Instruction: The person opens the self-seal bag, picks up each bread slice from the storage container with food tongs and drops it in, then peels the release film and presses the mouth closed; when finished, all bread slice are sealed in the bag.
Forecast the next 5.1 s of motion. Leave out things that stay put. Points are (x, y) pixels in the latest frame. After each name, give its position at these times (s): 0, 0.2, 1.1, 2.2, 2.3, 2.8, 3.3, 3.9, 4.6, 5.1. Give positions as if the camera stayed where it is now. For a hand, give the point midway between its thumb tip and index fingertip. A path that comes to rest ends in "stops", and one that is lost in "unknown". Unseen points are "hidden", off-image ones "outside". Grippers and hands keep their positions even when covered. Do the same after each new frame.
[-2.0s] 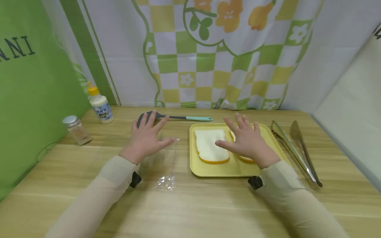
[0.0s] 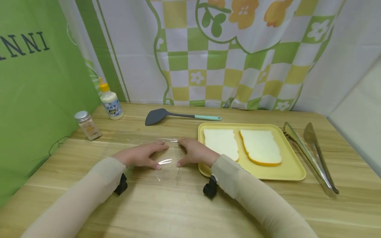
clear plastic self-seal bag: (144, 158) (143, 158) (145, 157) (148, 156) (148, 155) (149, 156) stops
metal food tongs: (314, 157) (314, 157) (314, 157) (314, 157) (314, 157) (314, 157) (314, 157) (314, 158) (272, 156) (259, 153)
left hand: (168, 156) (166, 157) (163, 155) (155, 138) (157, 138) (158, 139) stops
right hand: (180, 152) (180, 152) (180, 152) (183, 148) (188, 144) (264, 132) unknown

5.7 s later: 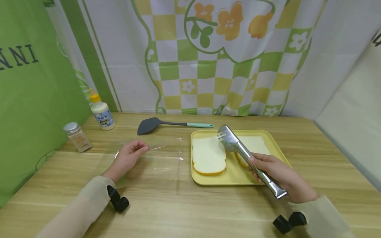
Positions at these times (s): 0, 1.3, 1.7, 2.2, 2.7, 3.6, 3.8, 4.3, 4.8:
metal food tongs: (249, 159) (210, 162) (210, 159) (215, 164) (235, 156) (242, 156) (244, 154) (238, 172) (225, 175)
white bread slice: (209, 155) (200, 146) (198, 146) (200, 146) (211, 144) (217, 145) (218, 143) (203, 162) (189, 169)
left hand: (152, 148) (153, 148) (153, 148) (153, 148) (154, 149) (154, 149) (155, 148) (158, 150) (163, 152)
right hand: (248, 157) (210, 159) (213, 158) (219, 164) (235, 157) (247, 161) (249, 160) (241, 174) (227, 176)

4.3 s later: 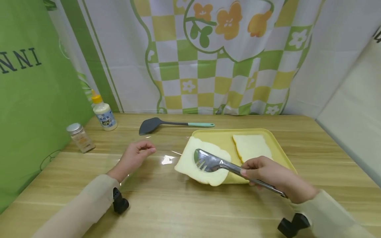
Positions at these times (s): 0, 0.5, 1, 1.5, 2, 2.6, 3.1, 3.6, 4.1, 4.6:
clear plastic self-seal bag: (146, 163) (140, 164) (143, 164) (147, 162) (149, 162) (156, 163) (158, 162) (167, 160) (167, 165) (172, 171)
metal food tongs: (237, 171) (223, 173) (215, 163) (201, 164) (189, 163) (181, 165) (181, 164) (185, 161) (184, 164) (185, 169)
white bread slice: (203, 161) (189, 168) (182, 160) (171, 163) (161, 159) (149, 159) (147, 157) (150, 151) (147, 155) (151, 166)
left hand: (159, 149) (164, 152) (163, 149) (170, 148) (176, 151) (186, 152) (184, 150) (179, 148) (181, 153) (180, 155)
right hand: (241, 173) (227, 175) (220, 165) (205, 166) (193, 164) (186, 166) (185, 166) (187, 163) (186, 165) (189, 170)

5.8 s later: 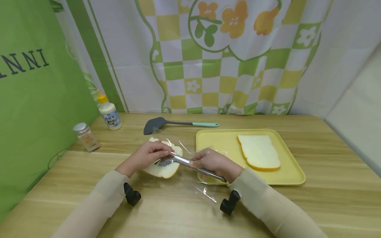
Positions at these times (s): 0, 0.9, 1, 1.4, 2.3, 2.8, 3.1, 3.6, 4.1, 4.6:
clear plastic self-seal bag: (176, 167) (168, 160) stops
metal food tongs: (190, 164) (205, 157) (211, 154) (240, 149) (294, 147) (293, 149) (295, 146) (283, 138) (261, 152) (268, 155)
white bread slice: (160, 160) (154, 160) stops
white bread slice: (259, 152) (259, 152) (259, 152) (259, 152) (259, 152) (259, 152) (258, 152) (249, 147) (239, 146) (241, 146)
left hand: (174, 153) (158, 144) (157, 143) (156, 142) (160, 146) stops
right hand: (193, 166) (210, 158) (216, 156) (244, 149) (294, 147) (295, 150) (295, 147) (283, 137) (268, 158) (272, 162)

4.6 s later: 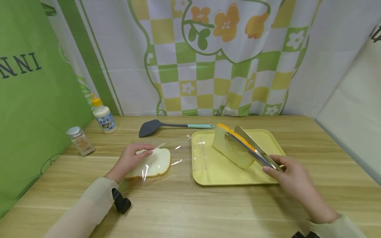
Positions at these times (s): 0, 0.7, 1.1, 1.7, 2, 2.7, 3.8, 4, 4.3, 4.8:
metal food tongs: (261, 155) (258, 160) (264, 156) (248, 170) (244, 171) (227, 166) (213, 165) (212, 164) (203, 164) (197, 163)
white bread slice: (149, 163) (149, 162) (149, 162) (149, 163) (148, 163) (147, 163) (145, 165) (145, 166) (145, 166) (144, 169)
white bread slice: (234, 146) (233, 144) (231, 137) (213, 159) (208, 162) (192, 161) (180, 164) (179, 163) (172, 162) (167, 163)
left hand: (157, 149) (157, 149) (157, 150) (158, 151) (160, 152) (169, 154) (166, 148) (167, 148) (167, 147) (171, 149)
right hand: (265, 161) (263, 164) (267, 158) (251, 171) (246, 173) (230, 167) (217, 167) (216, 166) (209, 166) (202, 165)

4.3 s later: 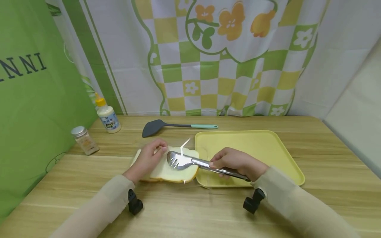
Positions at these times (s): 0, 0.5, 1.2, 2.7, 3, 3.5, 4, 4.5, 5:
metal food tongs: (207, 165) (200, 165) (193, 161) (188, 162) (188, 162) (191, 159) (209, 159) (207, 162) (211, 160)
white bread slice: (148, 167) (146, 170) (145, 168) (158, 176) stops
white bread slice: (175, 164) (169, 164) (163, 162) (160, 162) (159, 162) (160, 161) (162, 162) (161, 163) (159, 163)
left hand: (170, 148) (174, 149) (173, 147) (173, 143) (165, 146) (158, 144) (158, 143) (163, 143) (162, 148)
right hand: (213, 167) (205, 166) (196, 163) (192, 164) (192, 164) (197, 162) (213, 161) (212, 164) (215, 161)

